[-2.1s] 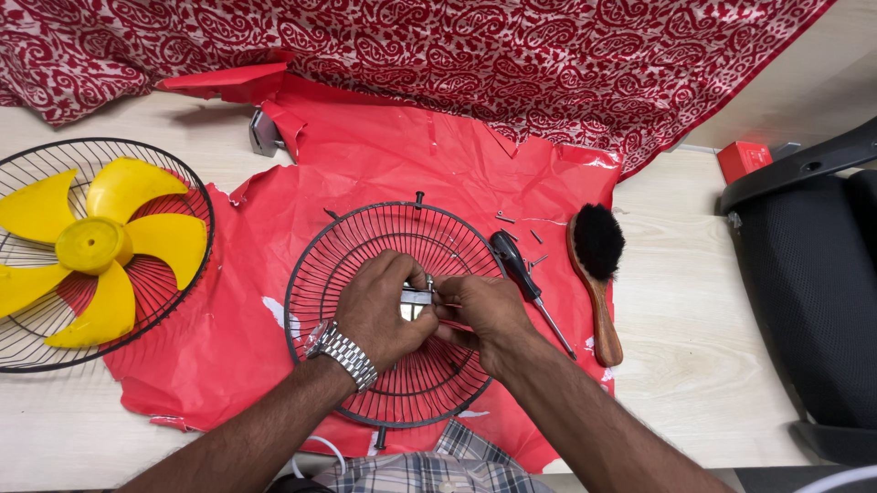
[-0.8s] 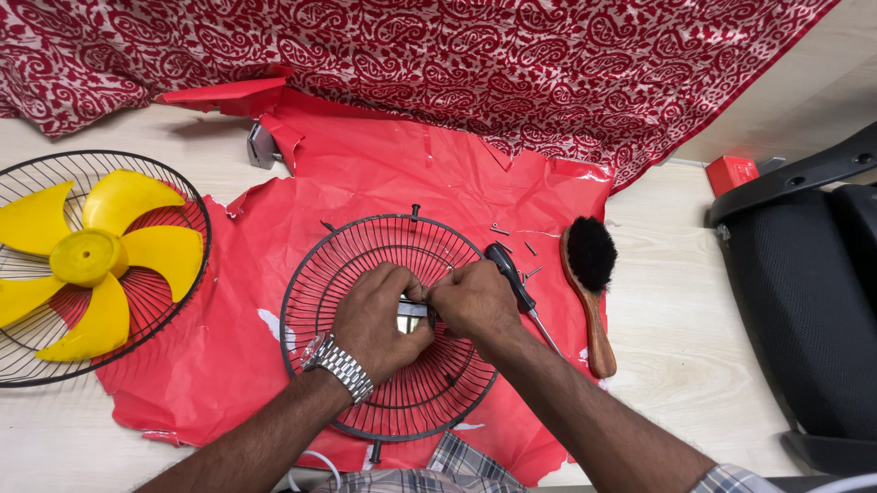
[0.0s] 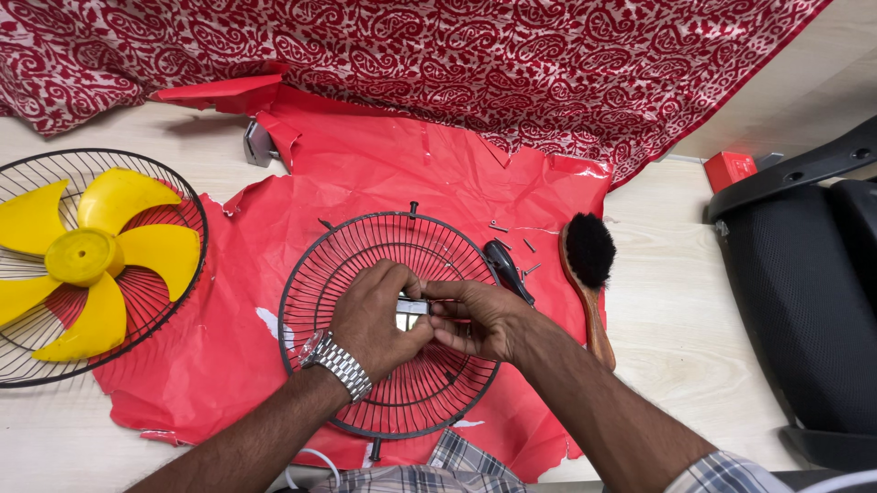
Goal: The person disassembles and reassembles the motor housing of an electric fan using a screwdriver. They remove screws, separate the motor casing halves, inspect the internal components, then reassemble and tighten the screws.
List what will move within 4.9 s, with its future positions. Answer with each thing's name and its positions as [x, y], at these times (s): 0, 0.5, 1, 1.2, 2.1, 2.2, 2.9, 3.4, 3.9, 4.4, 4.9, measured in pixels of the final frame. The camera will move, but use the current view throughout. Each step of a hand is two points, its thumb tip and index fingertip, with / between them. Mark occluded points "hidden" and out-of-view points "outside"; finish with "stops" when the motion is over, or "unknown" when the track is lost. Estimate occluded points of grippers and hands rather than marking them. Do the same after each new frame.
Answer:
metal fan motor: [410, 308] [409, 307] [408, 307] [410, 306] [412, 305] [412, 305] [413, 305] [412, 307] [399, 303] [375, 302] [389, 296]
left hand: [425, 325]/[408, 298] [422, 322]/[408, 295] [423, 320]/[407, 295] [422, 323]/[406, 295] [423, 323]/[418, 279] [423, 322]/[420, 278] [422, 322]/[419, 273] [428, 323]/[419, 282] [415, 316]/[411, 287] [390, 290]/[379, 266] [417, 319]/[384, 255]
right hand: [429, 286]/[433, 301] [429, 289]/[426, 302] [427, 288]/[423, 301] [430, 281]/[428, 304] [431, 284]/[426, 301] [434, 284]/[428, 301] [433, 280]/[426, 298] [430, 290]/[427, 302] [470, 295]/[468, 289] [413, 296]/[406, 292] [407, 268]/[403, 271]

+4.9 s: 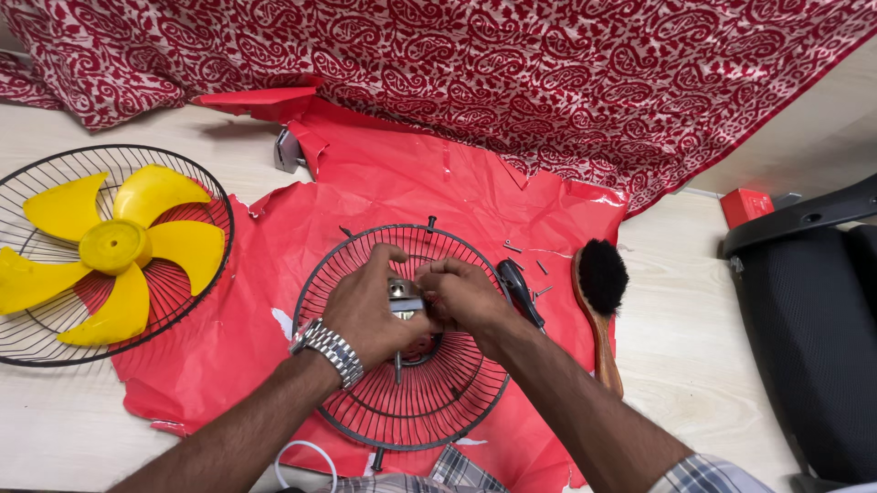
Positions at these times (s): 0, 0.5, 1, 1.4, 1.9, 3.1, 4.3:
left hand: [430, 328]/[401, 264] [413, 335]/[409, 273] [400, 325]/[406, 275] stops
right hand: [422, 278]/[418, 280] [432, 301]/[432, 306] [429, 302]/[428, 302] [433, 294]/[428, 303] [429, 300]/[427, 301] [443, 285]/[428, 301] [428, 303]/[425, 303]

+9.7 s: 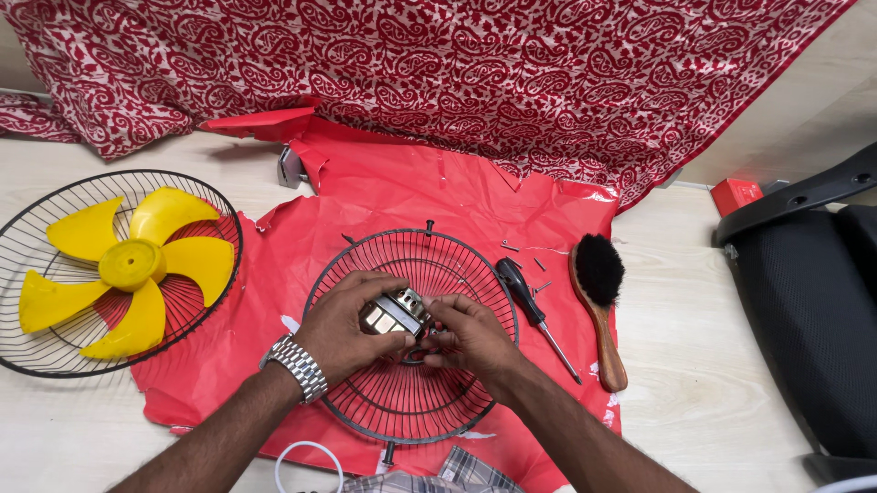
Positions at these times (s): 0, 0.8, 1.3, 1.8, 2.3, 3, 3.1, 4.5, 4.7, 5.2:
metal fan motor: [395, 315] [386, 302] [386, 300] [387, 304] [393, 309] [395, 310] [395, 310] [418, 326] stops
black-handled screwdriver: [534, 315] [535, 309] [532, 259] [479, 243] [493, 250] [491, 251] [492, 251] [535, 286] stops
left hand: [407, 344]/[402, 283] [394, 307]/[401, 286] [371, 268]/[360, 272] [381, 274]/[359, 290] [371, 291]/[371, 290] [370, 293]/[369, 283] [370, 292]/[370, 284] [405, 303]/[405, 301] stops
right hand: [431, 305]/[427, 312] [521, 311]/[537, 287] [533, 251]/[553, 231] [481, 239]/[560, 194] [496, 246]/[571, 215] [496, 248]/[572, 228] [497, 247]/[573, 229] [540, 280]/[615, 267] [536, 287]/[611, 280] [537, 285]/[611, 283]

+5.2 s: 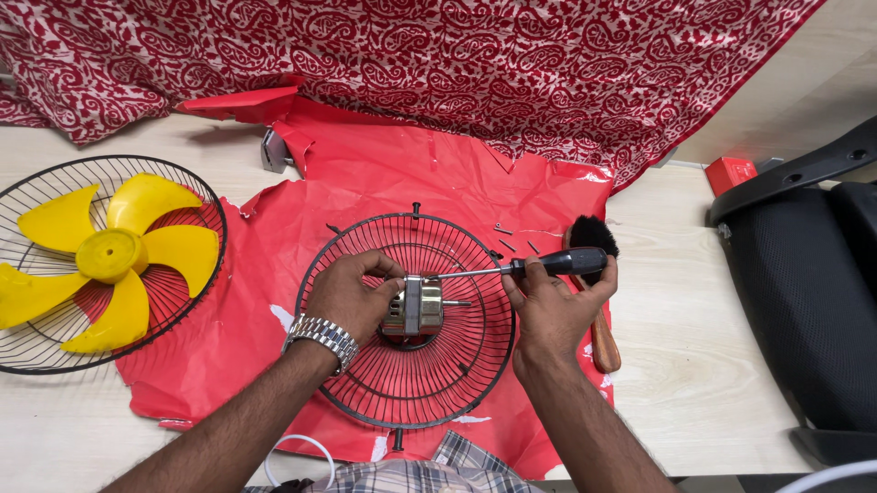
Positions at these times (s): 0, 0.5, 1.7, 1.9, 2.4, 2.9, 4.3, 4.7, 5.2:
black-handled screwdriver: [522, 267] [513, 269] [516, 258] [516, 259] [513, 275] [513, 280] [512, 259] [510, 253] [509, 249]
right hand: [529, 263]/[604, 260] [573, 259]/[581, 256] [567, 239]/[593, 241] [567, 241]/[590, 244] [561, 261]/[584, 267] [557, 269]/[582, 278] [588, 238]/[590, 244] [589, 227]/[594, 238] [582, 222]/[588, 226]

